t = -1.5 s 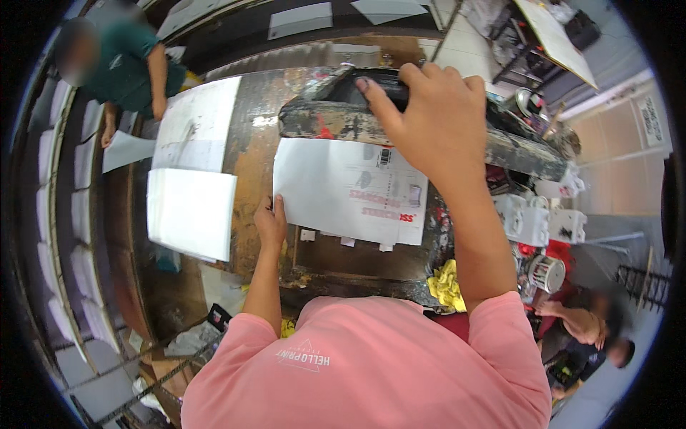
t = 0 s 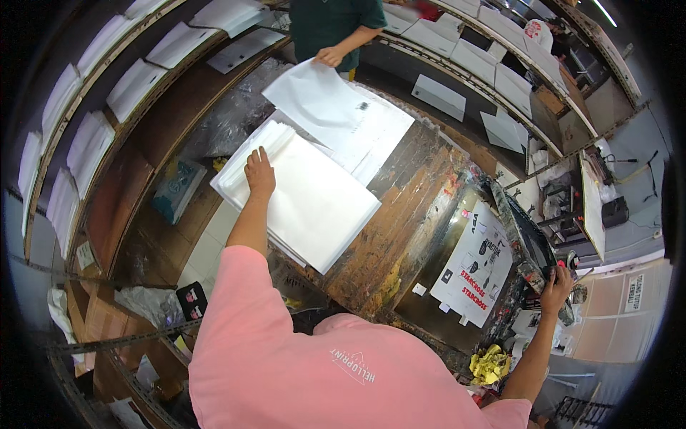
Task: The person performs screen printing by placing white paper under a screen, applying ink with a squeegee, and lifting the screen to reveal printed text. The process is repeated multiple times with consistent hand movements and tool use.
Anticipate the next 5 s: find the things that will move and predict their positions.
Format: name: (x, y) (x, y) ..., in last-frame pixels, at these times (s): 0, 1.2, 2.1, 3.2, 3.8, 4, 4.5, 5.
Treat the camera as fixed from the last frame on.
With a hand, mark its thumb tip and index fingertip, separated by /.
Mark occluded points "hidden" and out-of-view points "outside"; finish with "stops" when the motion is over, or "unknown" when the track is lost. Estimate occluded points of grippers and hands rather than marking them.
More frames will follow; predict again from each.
ink-stained screen printing frame: (525, 245) (527, 244) (561, 258) (561, 255) (557, 275) (557, 271) (557, 266) (558, 263)
bundle of blank white sheets: (298, 195) (298, 193) (407, 173) (436, 267) (448, 257) (459, 262) (444, 259) (459, 262)
left hand: (270, 168)/(261, 151) (265, 158)/(264, 155) (384, 144)/(385, 98) (399, 225)/(398, 212) (420, 223)/(416, 198) (448, 248)/(451, 238) (386, 269)/(394, 264) (454, 248)/(457, 239)
right hand: (554, 271)/(556, 269) (549, 273)/(553, 274) (560, 238)/(561, 236) (569, 237)/(571, 243) (564, 248)/(565, 240) (561, 248)/(563, 242) (567, 246)/(566, 247) (560, 243)/(564, 244)

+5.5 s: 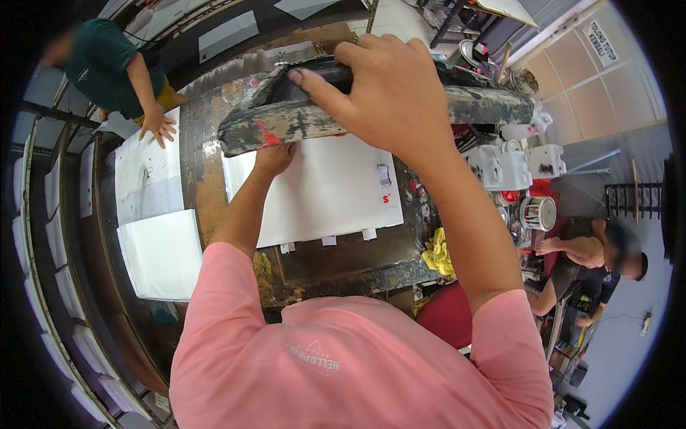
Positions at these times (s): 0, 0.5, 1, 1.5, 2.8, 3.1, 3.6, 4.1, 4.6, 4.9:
ink-stained screen printing frame: (370, 102) (367, 102) (368, 107) (366, 113) (360, 144) stops
black inky squeegee: (330, 77) (327, 73) (332, 76) (339, 85) (355, 117) (339, 76) (355, 155) (371, 206) (353, 136) (354, 149)
bundle of blank white sheets: (309, 191) (312, 192) (312, 189) (264, 193) stops
left hand: (292, 141)/(296, 127) (352, 127)/(351, 110) (344, 149)/(338, 134) (381, 208)/(365, 183) (290, 235)/(320, 232) (300, 247)/(321, 242) (289, 240)/(317, 231) (283, 230)/(312, 230) (292, 235)/(318, 239) (288, 237)/(319, 236)
right hand: (307, 84)/(346, 65) (304, 82)/(346, 64) (302, 83)/(340, 59) (310, 89)/(346, 65) (360, 129)/(348, 115) (342, 84)/(333, 75) (360, 171)/(351, 159) (368, 217)/(360, 207) (351, 147)/(344, 136) (358, 159)/(350, 147)

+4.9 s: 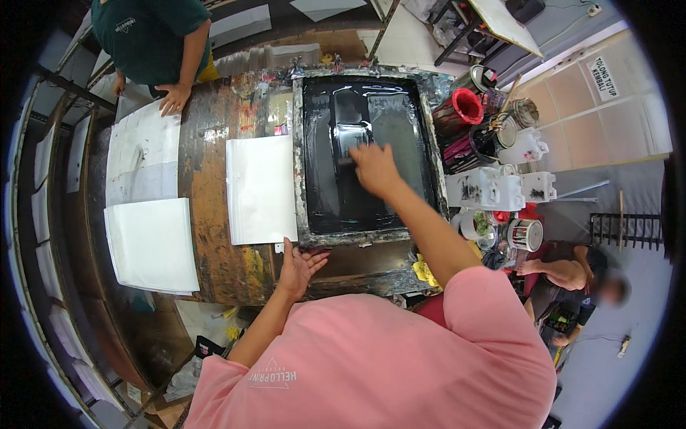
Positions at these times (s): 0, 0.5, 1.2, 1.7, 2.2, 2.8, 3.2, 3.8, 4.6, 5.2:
ink-stained screen printing frame: (367, 156) (402, 137) (399, 116) (404, 130) (398, 115) (402, 127) (365, 157) (365, 159) (385, 126) (397, 124)
black inky squeegee: (357, 156) (369, 122) (373, 81) (366, 101) (374, 81) (372, 101) (363, 214) (354, 127) (375, 104) (372, 93)
white sheet with black print: hidden (322, 211) (311, 192) (241, 186) (101, 164) stops
white sheet with black print: hidden hidden hidden hidden hidden hidden hidden hidden (311, 211) (330, 222)
left hand: (284, 236)/(313, 238) (270, 212)/(286, 181) (298, 236)/(262, 215) (228, 205)/(201, 195) (360, 227)/(353, 203) (349, 214)/(338, 188) (272, 231)/(303, 233) (283, 233)/(312, 238) (293, 237)/(261, 215) (281, 208)/(247, 191)
right hand: (360, 166)/(353, 154) (345, 135)/(379, 117) (350, 83)/(379, 67) (343, 106)/(376, 85) (351, 80)/(385, 69) (345, 113)/(378, 81) (366, 225)/(358, 208) (355, 142)/(348, 131) (350, 108)/(386, 89) (347, 94)/(377, 73)

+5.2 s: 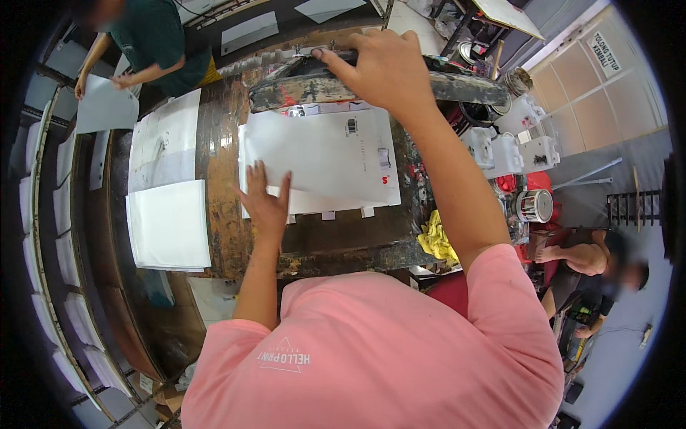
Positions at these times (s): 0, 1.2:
white sheet with black print: (311, 159) (175, 130)
left hand: (286, 180)/(255, 166) (345, 204)/(339, 183)

